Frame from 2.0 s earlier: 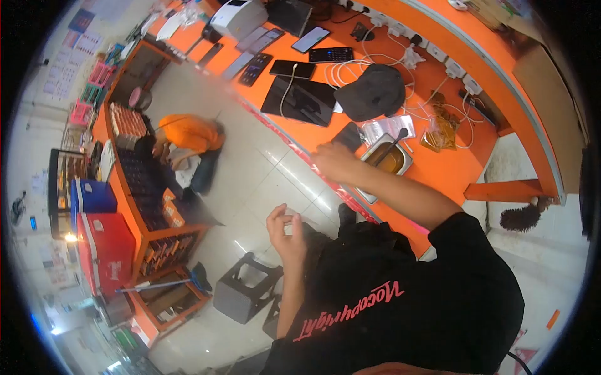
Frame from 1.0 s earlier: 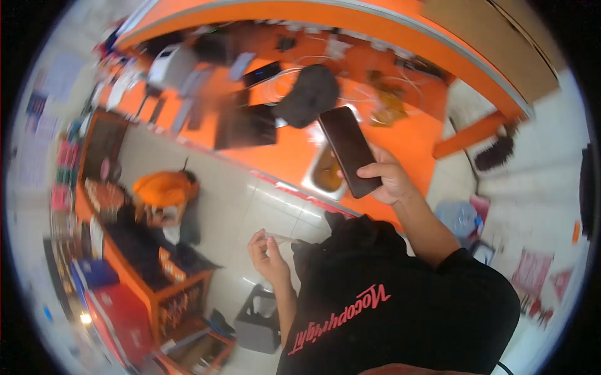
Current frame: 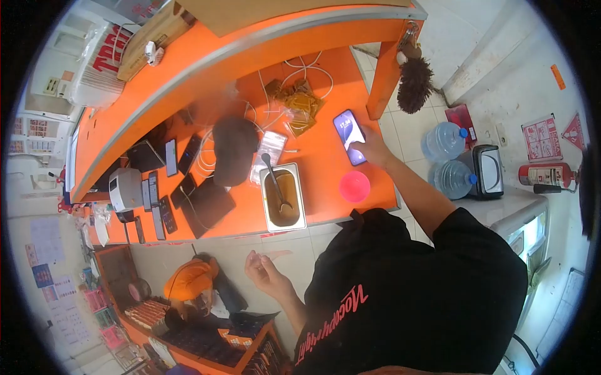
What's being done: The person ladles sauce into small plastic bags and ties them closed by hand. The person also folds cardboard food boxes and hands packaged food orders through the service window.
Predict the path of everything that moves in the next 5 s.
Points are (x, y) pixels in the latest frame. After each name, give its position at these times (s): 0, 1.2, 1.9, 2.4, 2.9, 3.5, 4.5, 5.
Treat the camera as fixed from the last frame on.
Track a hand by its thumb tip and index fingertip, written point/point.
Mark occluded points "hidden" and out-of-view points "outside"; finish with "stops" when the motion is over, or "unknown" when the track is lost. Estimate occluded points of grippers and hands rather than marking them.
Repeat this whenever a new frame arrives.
small clear plastic bag: (272, 255) (264, 263) (269, 258) (270, 260) (271, 258) (271, 236) (240, 244) (271, 251)
left hand: (263, 259)/(263, 256) (269, 259)/(270, 258) (267, 261)/(253, 262) (269, 262)/(252, 261) (270, 261)/(257, 259) (256, 244)/(257, 244) (246, 239)/(230, 234) (269, 254)/(242, 257)
right hand: (351, 145)/(353, 134) (359, 154)/(370, 121) (356, 145)/(360, 128) (350, 148)/(338, 133) (354, 147)/(347, 135) (291, 247)/(274, 228) (261, 158)/(266, 151) (276, 183)/(277, 182)

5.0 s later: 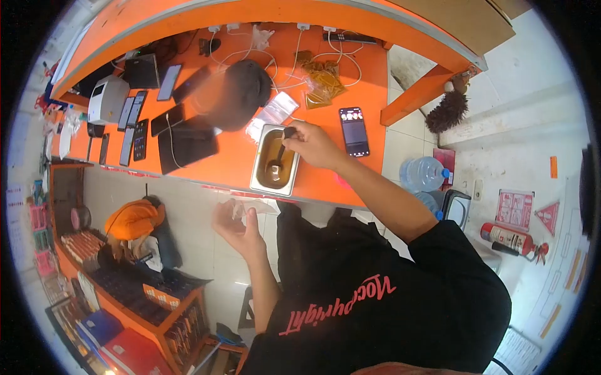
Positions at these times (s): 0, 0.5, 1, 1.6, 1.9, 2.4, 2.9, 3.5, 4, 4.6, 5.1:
black sauce ladle: (281, 154) (286, 133) (284, 147) (287, 152) (291, 148) (306, 134) (307, 119) (298, 121) (300, 125) (299, 119) (299, 117)
small clear plastic bag: (253, 207) (255, 209) (265, 202) (263, 200) (253, 200) (246, 184) (229, 183) (229, 194) (234, 187) (246, 177) (244, 172)
left hand: (250, 209)/(220, 204) (254, 205)/(229, 195) (260, 200)/(237, 190) (262, 198)/(235, 188) (256, 198)/(225, 190) (260, 178)/(227, 167) (241, 169)/(210, 165) (239, 176)/(207, 173) (244, 174)/(211, 170) (259, 169)/(224, 160) (259, 168)/(223, 159)
right hand: (285, 140)/(284, 140) (290, 130)/(289, 127) (292, 129)/(290, 132) (302, 129)/(300, 133) (311, 126)/(307, 130) (333, 115)/(329, 120) (341, 100)/(336, 105) (333, 98)/(325, 102) (335, 103)/(331, 108) (341, 96)/(335, 101) (340, 95)/(334, 99)

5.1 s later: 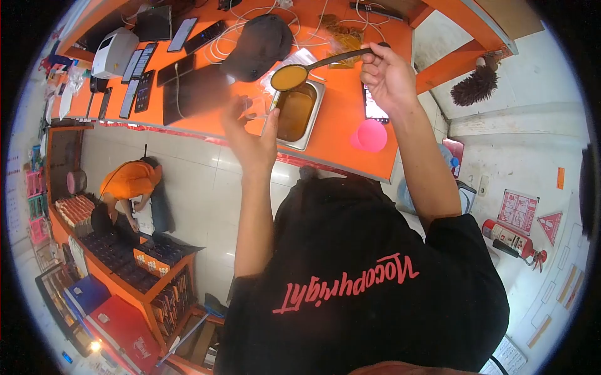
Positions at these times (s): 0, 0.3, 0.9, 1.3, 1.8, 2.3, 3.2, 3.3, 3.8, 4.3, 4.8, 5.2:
black sauce ladle: (329, 61) (328, 60) (327, 62) (328, 62) (329, 62) (330, 62) (328, 61) (329, 61) (326, 58) (318, 59) (320, 52) (324, 47)
small clear plastic bag: (260, 112) (260, 112) (261, 114) (261, 113) (262, 113) (262, 111) (262, 109) (262, 108) (268, 107) (272, 109) stops
right hand: (375, 46)/(368, 49) (375, 45)/(368, 48) (374, 46)/(370, 51) (375, 48)/(368, 52) (377, 49)/(368, 51) (377, 48)/(370, 52) (376, 47)/(369, 51) (375, 47)/(370, 51) (377, 43)/(369, 44) (371, 38)/(359, 40) (378, 27)/(366, 29) (383, 23)/(370, 24)

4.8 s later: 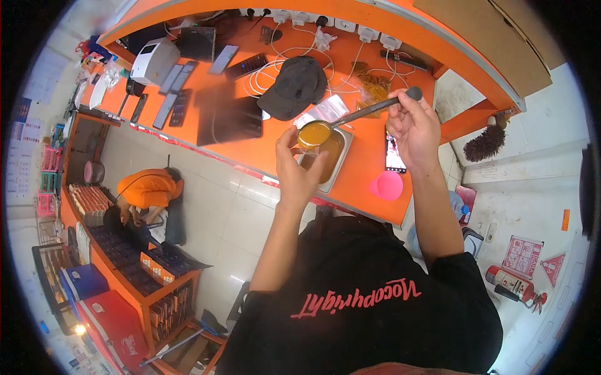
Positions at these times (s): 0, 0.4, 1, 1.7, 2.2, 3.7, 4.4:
black sauce ladle: (357, 115) (362, 114) (360, 121) (347, 140) (353, 128) (345, 143) (345, 143)
small clear plastic bag: (309, 153) (308, 153) (310, 151) (308, 149) (309, 148) (311, 168) (314, 169)
left hand: (324, 153)/(292, 129) (325, 153)/(293, 128) (325, 152)/(292, 127) (324, 150)/(291, 125) (324, 150)/(293, 124) (320, 169)/(290, 150) (324, 171)/(297, 150)
right hand: (406, 94)/(396, 95) (411, 93)/(400, 94) (406, 109)/(393, 105) (377, 147)/(370, 134) (385, 128)/(378, 120) (404, 172)/(407, 158) (392, 176)/(399, 159)

